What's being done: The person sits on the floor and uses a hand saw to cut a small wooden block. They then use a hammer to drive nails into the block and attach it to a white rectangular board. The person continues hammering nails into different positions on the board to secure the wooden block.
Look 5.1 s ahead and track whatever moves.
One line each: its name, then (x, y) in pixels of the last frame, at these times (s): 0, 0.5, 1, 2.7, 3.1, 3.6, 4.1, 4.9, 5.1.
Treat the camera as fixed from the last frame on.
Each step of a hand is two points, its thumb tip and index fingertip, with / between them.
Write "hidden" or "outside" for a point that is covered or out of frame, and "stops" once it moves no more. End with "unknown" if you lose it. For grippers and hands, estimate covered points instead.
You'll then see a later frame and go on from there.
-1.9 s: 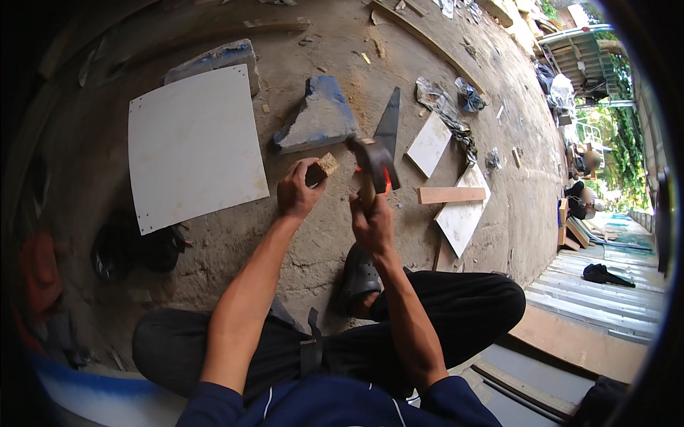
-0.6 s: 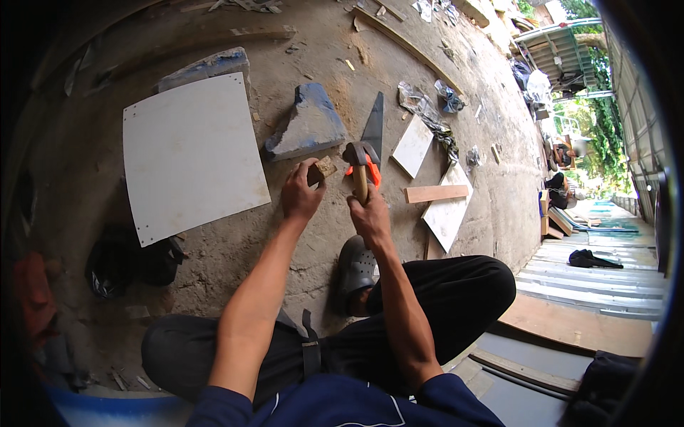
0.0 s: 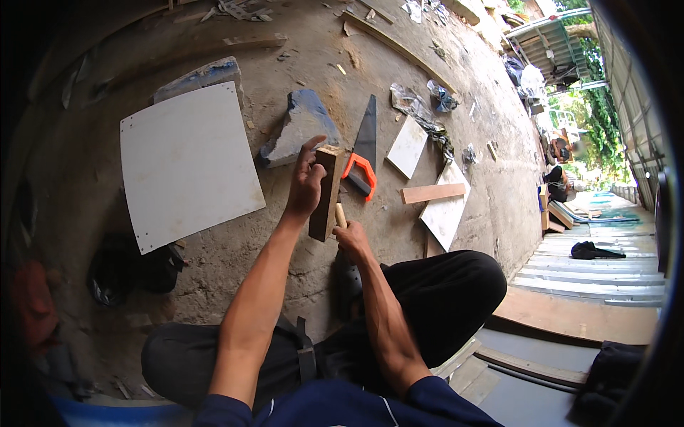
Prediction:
claw hammer with wooden handle: (341, 216) (332, 213) (330, 223) stops
small wooden block: (326, 193) (312, 201) (315, 200) (260, 225) (265, 222) (263, 204) (246, 211) stops
left hand: (320, 171)/(324, 139) (291, 152)/(310, 156) (297, 152)/(309, 165) (226, 211)/(235, 212) (226, 202)/(227, 204) (291, 207)/(251, 195) (225, 209)/(227, 205) (232, 209)/(233, 205) (235, 208)/(236, 204)
right hand: (334, 229)/(336, 232) (331, 224)/(339, 219) (328, 224)/(332, 216) (306, 154)/(307, 152) (287, 179)/(280, 175) (271, 221)/(271, 206) (251, 226)/(249, 208) (246, 221)/(240, 200) (246, 221)/(240, 200)

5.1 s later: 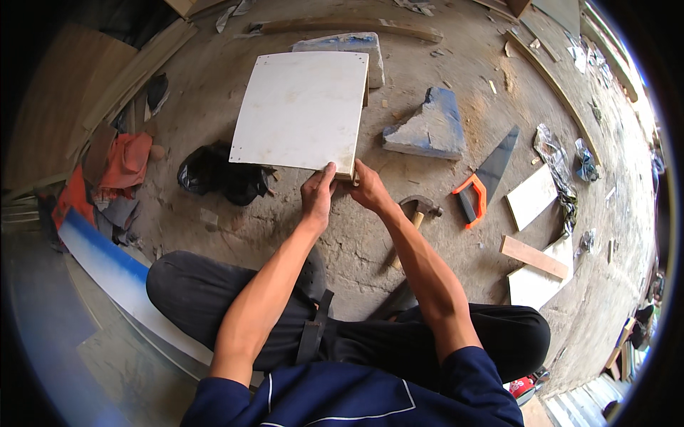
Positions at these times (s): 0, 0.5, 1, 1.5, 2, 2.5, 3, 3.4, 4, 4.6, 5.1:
small metal nail: hidden hidden hidden hidden hidden hidden (410, 163) (396, 136) (386, 152) (344, 152) (348, 161)
left hand: (331, 165)/(337, 164) (332, 164)/(342, 166) (331, 164)/(341, 167) (297, 164)/(304, 182) (329, 169)/(338, 148) (356, 163)/(369, 133) (379, 124)/(378, 115) (384, 138)/(387, 131) (379, 157)/(384, 150) (341, 157)/(340, 153) (345, 165)/(346, 161)
right hand: (342, 185)/(345, 164) (343, 184)/(345, 164) (343, 184)/(344, 164) (359, 178)/(372, 160) (415, 188)/(415, 181) (415, 184)/(415, 183) (412, 164)/(412, 163) (400, 144)/(402, 141) (387, 154)/(390, 153) (411, 222)/(421, 221) (408, 223)/(421, 224)

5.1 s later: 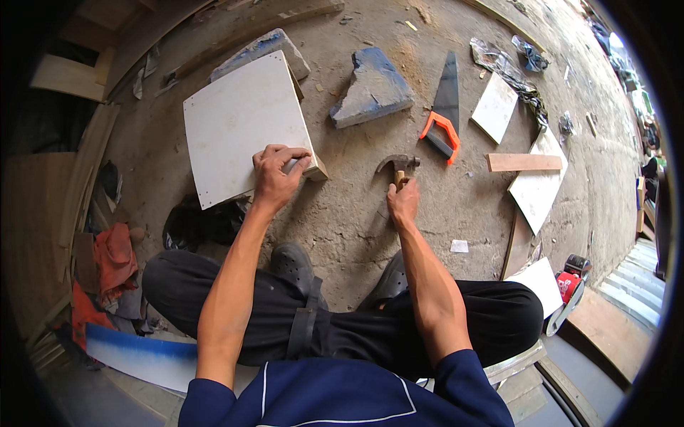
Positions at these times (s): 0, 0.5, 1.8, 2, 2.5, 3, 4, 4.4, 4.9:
claw hammer with wooden handle: (400, 181) (400, 180) (402, 180) (402, 179) (401, 180) (401, 180) (398, 199) (405, 192) (382, 169)
right hand: (392, 185)/(405, 181) (390, 185)/(404, 181) (394, 185)/(407, 180) (394, 186)/(407, 180) (394, 186)/(407, 180) (397, 189)/(409, 178) (389, 187)/(400, 183) (393, 180)/(401, 182) (360, 153)/(368, 161)

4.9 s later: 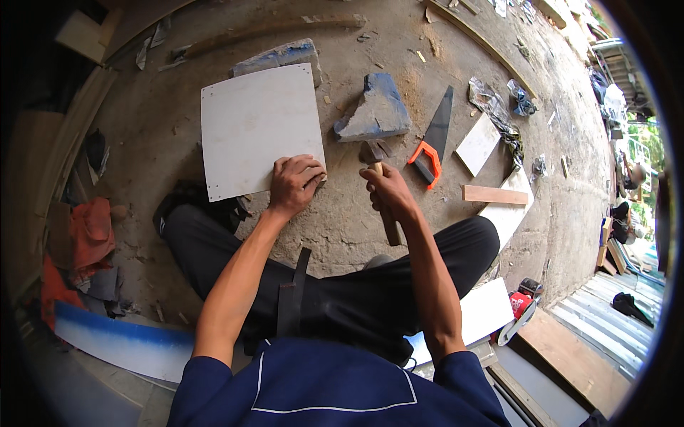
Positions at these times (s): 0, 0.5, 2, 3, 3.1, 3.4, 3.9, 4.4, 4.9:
claw hammer with wooden handle: (383, 192) (364, 197) (351, 200) (354, 198) (355, 199) (354, 197) (355, 198) (359, 197) (365, 195)
left hand: (323, 176)/(322, 171) (324, 175)/(324, 169) (323, 176)/(322, 170) (323, 177)/(323, 170) (323, 177)/(323, 170) (322, 176)/(323, 170) (323, 176)/(323, 169) (324, 176)/(323, 170) (308, 185)/(316, 166)
right hand: (363, 174)/(368, 181) (348, 187)/(354, 196) (336, 194)/(338, 183) (339, 192)/(341, 178) (339, 191)/(342, 176) (340, 191)/(340, 175) (339, 191)/(342, 179) (343, 187)/(345, 177) (352, 181)/(356, 182)

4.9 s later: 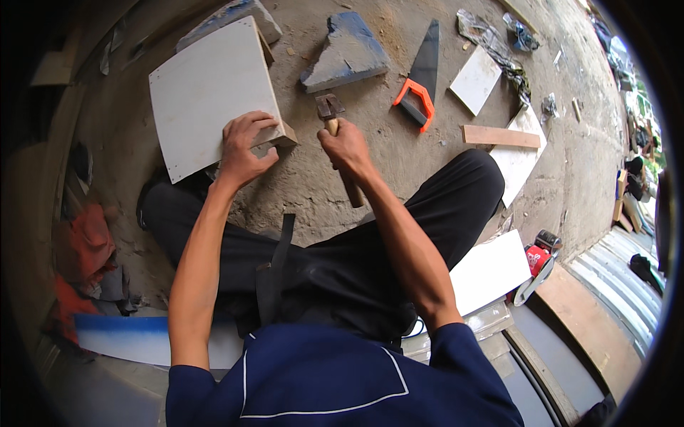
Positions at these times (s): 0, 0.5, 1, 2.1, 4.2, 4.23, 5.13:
claw hammer with wooden handle: (340, 147) (315, 141) (296, 135) (303, 133) (310, 134) (310, 133) (318, 134)
left hand: (269, 146)/(273, 124) (242, 144)/(248, 149) (251, 134)/(253, 135) (250, 135)/(256, 134) (277, 136)/(275, 131) (278, 136)/(275, 131) (280, 136)/(281, 129)
right hand: (321, 133)/(328, 134) (294, 135)/(296, 119) (275, 140)/(279, 109) (280, 138)/(282, 105) (286, 138)/(288, 107) (287, 138)/(290, 108) (294, 145)/(296, 114)

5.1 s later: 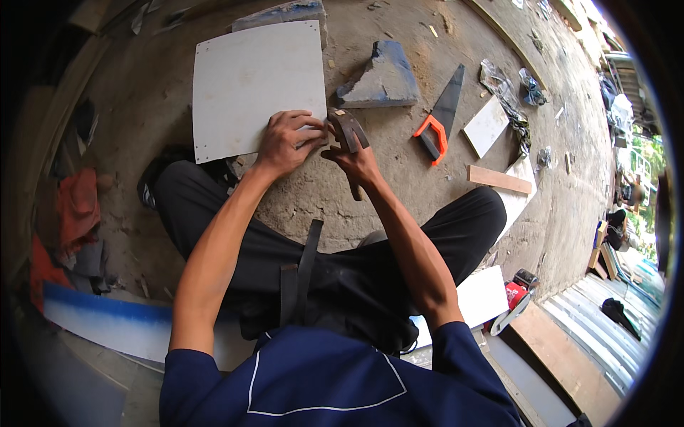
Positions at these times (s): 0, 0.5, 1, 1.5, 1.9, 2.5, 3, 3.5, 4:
claw hammer with wooden handle: (349, 148) (348, 147) (373, 149) (362, 160) (364, 160) (360, 167) (356, 170) (361, 170) (358, 164)
left hand: (317, 142)/(320, 135) (316, 142)/(319, 135) (318, 142)/(320, 135) (323, 156)/(324, 129) (317, 154)/(325, 122) (315, 150)/(330, 99) (315, 150)/(330, 100) unknown
right hand: (324, 154)/(332, 125) (322, 150)/(326, 120) (346, 139)/(352, 127) (336, 153)/(342, 134) (340, 154)/(347, 138) (335, 158)/(337, 134) (337, 159)/(338, 133) (346, 165)/(342, 139) (340, 154)/(339, 125)

